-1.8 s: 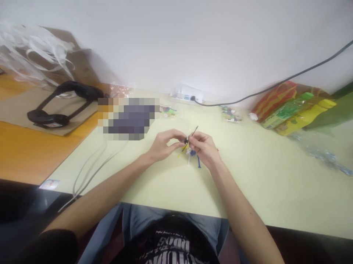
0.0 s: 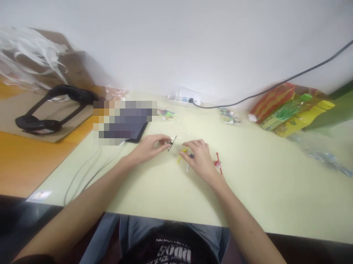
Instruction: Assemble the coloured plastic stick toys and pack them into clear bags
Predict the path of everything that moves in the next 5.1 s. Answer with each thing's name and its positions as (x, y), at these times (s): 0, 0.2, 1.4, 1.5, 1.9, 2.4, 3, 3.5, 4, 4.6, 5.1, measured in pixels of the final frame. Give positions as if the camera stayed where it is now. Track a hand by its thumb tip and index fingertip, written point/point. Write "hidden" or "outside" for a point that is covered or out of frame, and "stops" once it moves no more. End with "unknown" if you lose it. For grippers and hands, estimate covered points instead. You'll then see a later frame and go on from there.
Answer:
black plastic stick: (172, 144) (171, 143) (171, 156) (171, 157) (169, 162) stops
black suction cup: (170, 142) (169, 142) (171, 153) stops
yellow suction cup: (184, 150) (184, 150) (185, 148) (185, 147) (179, 150) (174, 142) (173, 142) (173, 141) (173, 141) (172, 142) (173, 134)
left hand: (171, 146)/(172, 142) (170, 144)/(171, 142) (174, 156)/(177, 154) (173, 158)/(177, 154) (177, 154)/(180, 151) (172, 144)/(170, 147) (171, 143)/(169, 146) (171, 144)/(170, 145) (171, 144)/(170, 145) (172, 144)/(170, 145) (174, 137)/(175, 130)
right hand: (181, 152)/(181, 148) (179, 154)/(179, 148) (188, 146)/(189, 145) (189, 147)/(189, 145) (181, 150)/(182, 151) (181, 152)/(181, 151) (186, 155)/(184, 155) (187, 155)/(184, 158) (192, 154)/(187, 154) (191, 153)/(189, 155) (194, 148)/(189, 148)

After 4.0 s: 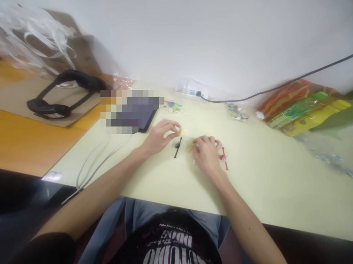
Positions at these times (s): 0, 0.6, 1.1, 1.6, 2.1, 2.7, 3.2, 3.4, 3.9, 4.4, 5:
yellow plastic stick: (191, 148) (191, 148) (195, 142) (196, 140) (198, 138) (201, 139) (201, 137) (201, 138) (189, 133) (186, 148) (186, 152)
yellow suction cup: (181, 131) (181, 132) (182, 124) (192, 133) (196, 135) (199, 139) (199, 138) (199, 138) (188, 131) (188, 144) (187, 147)
left hand: (179, 134)/(178, 135) (180, 134)/(178, 135) (183, 127)/(184, 120) (191, 137)/(192, 131) (193, 139)/(195, 133) (197, 142)/(200, 137) (198, 142)/(199, 136) (199, 142)/(199, 136) (188, 135)/(189, 130) (186, 147)/(189, 145) (193, 151)/(200, 140)
right hand: (198, 146)/(193, 145) (197, 145)/(195, 147) (201, 140)/(196, 139) (198, 136)/(198, 139) (197, 137)/(200, 137) (201, 137)/(201, 139) (200, 138)/(202, 140) (199, 139)/(202, 139) (220, 120)/(214, 127) (198, 146)/(200, 142) (194, 147)/(199, 140)

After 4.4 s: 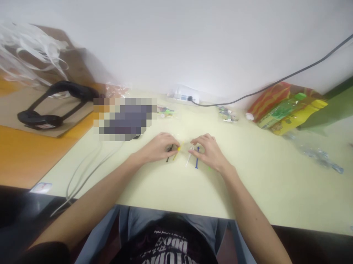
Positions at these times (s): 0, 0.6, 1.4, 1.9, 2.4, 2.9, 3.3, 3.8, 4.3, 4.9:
white plastic stick: (189, 158) (189, 158) (188, 160) (190, 151) (190, 148) (189, 148) (188, 151) (190, 153) (185, 146) (180, 158)
white suction cup: (191, 148) (186, 149) (180, 143) (182, 141) (187, 144) (188, 144) (187, 146) (189, 149) (185, 145) (182, 152)
left hand: (177, 151)/(180, 149) (184, 155)/(190, 144) (182, 146)/(183, 142) (181, 144)/(183, 139) (185, 149)/(188, 143) (186, 147)/(187, 142) (186, 150)/(187, 145) (187, 152)/(188, 147) (184, 148)/(186, 144) (184, 157)/(189, 148)
right hand: (189, 150)/(191, 146) (184, 152)/(189, 144) (190, 158)/(192, 159) (191, 145)/(190, 147) (189, 147)/(193, 142) (189, 145)/(191, 146) (190, 148)/(191, 147) (190, 150)/(192, 150) (205, 135)/(206, 140) (196, 153)/(194, 152)

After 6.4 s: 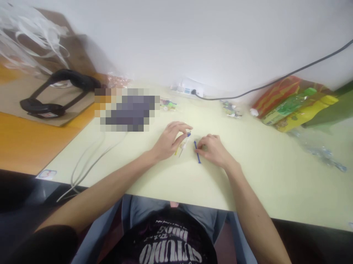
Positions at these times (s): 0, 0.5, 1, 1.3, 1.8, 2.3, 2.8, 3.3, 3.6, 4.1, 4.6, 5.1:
blue plastic stick: (197, 152) (198, 140) (202, 143) (197, 141) (195, 142) (195, 146) (193, 151) (192, 152) stops
blue suction cup: (189, 134) (188, 133) (193, 137) (193, 139) (192, 141) (194, 145) (192, 146) hidden hidden hidden (191, 147) hidden
green plastic stick: (213, 153) (213, 153) (213, 153) (213, 153) (213, 153) (213, 153) (213, 153) hidden hidden hidden (207, 151) (201, 146)
green suction cup: (208, 150) (208, 150) (208, 150) (208, 150) (208, 150) (208, 150) (212, 154) (204, 150) (200, 150) (193, 143) (193, 139) (192, 139)
left hand: (187, 136)/(188, 136) (187, 133)/(189, 128) (192, 143)/(192, 136) (192, 144)/(193, 137) (193, 145)/(193, 140) (195, 148)/(197, 144) (193, 150)/(199, 142) (198, 154)/(207, 146) (196, 149)/(205, 146) (192, 144)/(197, 143) (191, 144)/(199, 139) (192, 146)/(197, 140)
right hand: (197, 150)/(198, 153) (196, 137)/(200, 138) (199, 143)/(199, 142) (196, 143)/(197, 141) (193, 143)/(197, 143) (214, 136)/(217, 137) (210, 151)/(210, 153) (203, 145)/(205, 145) (200, 145)/(204, 143) (209, 147)/(208, 148) (206, 147)/(209, 151) (205, 150)/(206, 153)

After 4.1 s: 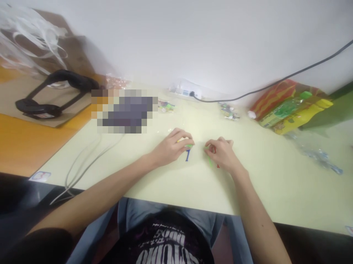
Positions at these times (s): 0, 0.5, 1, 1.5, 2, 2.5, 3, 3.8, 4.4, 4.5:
green plastic stick: hidden (204, 154) (198, 149) (199, 146) (196, 148) (195, 148) (195, 150) (196, 150) (196, 156) (196, 156)
green suction cup: (189, 146) (190, 143) (190, 143) (196, 145) (194, 148) (193, 148) (193, 150) (195, 144) (196, 152) (196, 152)
left hand: (189, 147)/(195, 146) (188, 147)/(196, 142) (189, 148)/(195, 142) (192, 150)/(195, 145) (192, 153)/(196, 146) (190, 152)/(195, 147) (190, 153)/(197, 148) (193, 149)/(195, 143) (194, 154)/(197, 152) (194, 154)/(197, 152)
right hand: (207, 150)/(206, 150) (203, 149)/(206, 153) (203, 152)/(204, 155) (201, 146)/(199, 147) (197, 151)/(197, 150) (196, 150)/(196, 152) (195, 152)/(194, 155) (207, 153)/(199, 164) (216, 157)/(215, 155) (214, 157)/(213, 157)

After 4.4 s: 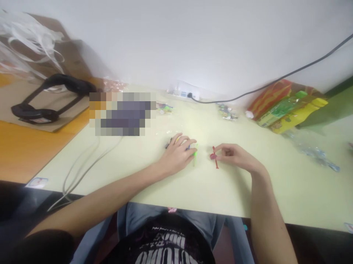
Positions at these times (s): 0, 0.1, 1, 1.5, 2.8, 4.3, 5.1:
red plastic stick: (216, 157) (216, 157) (216, 157) (215, 157) (217, 150) (206, 150) (204, 152)
red suction cup: (213, 156) (213, 156) (207, 152) (200, 151) (201, 151) (205, 151) (204, 153)
left hand: (193, 156)/(196, 153) (193, 156)/(196, 153) (207, 158)/(208, 153) (200, 152)/(205, 151) (202, 154)/(203, 152) stops
right hand: (215, 158)/(214, 156) (213, 158)/(212, 157) (204, 155)/(206, 149) (209, 156)/(217, 155) (217, 150)/(218, 153) (206, 152)/(208, 151) (206, 154)/(208, 154)

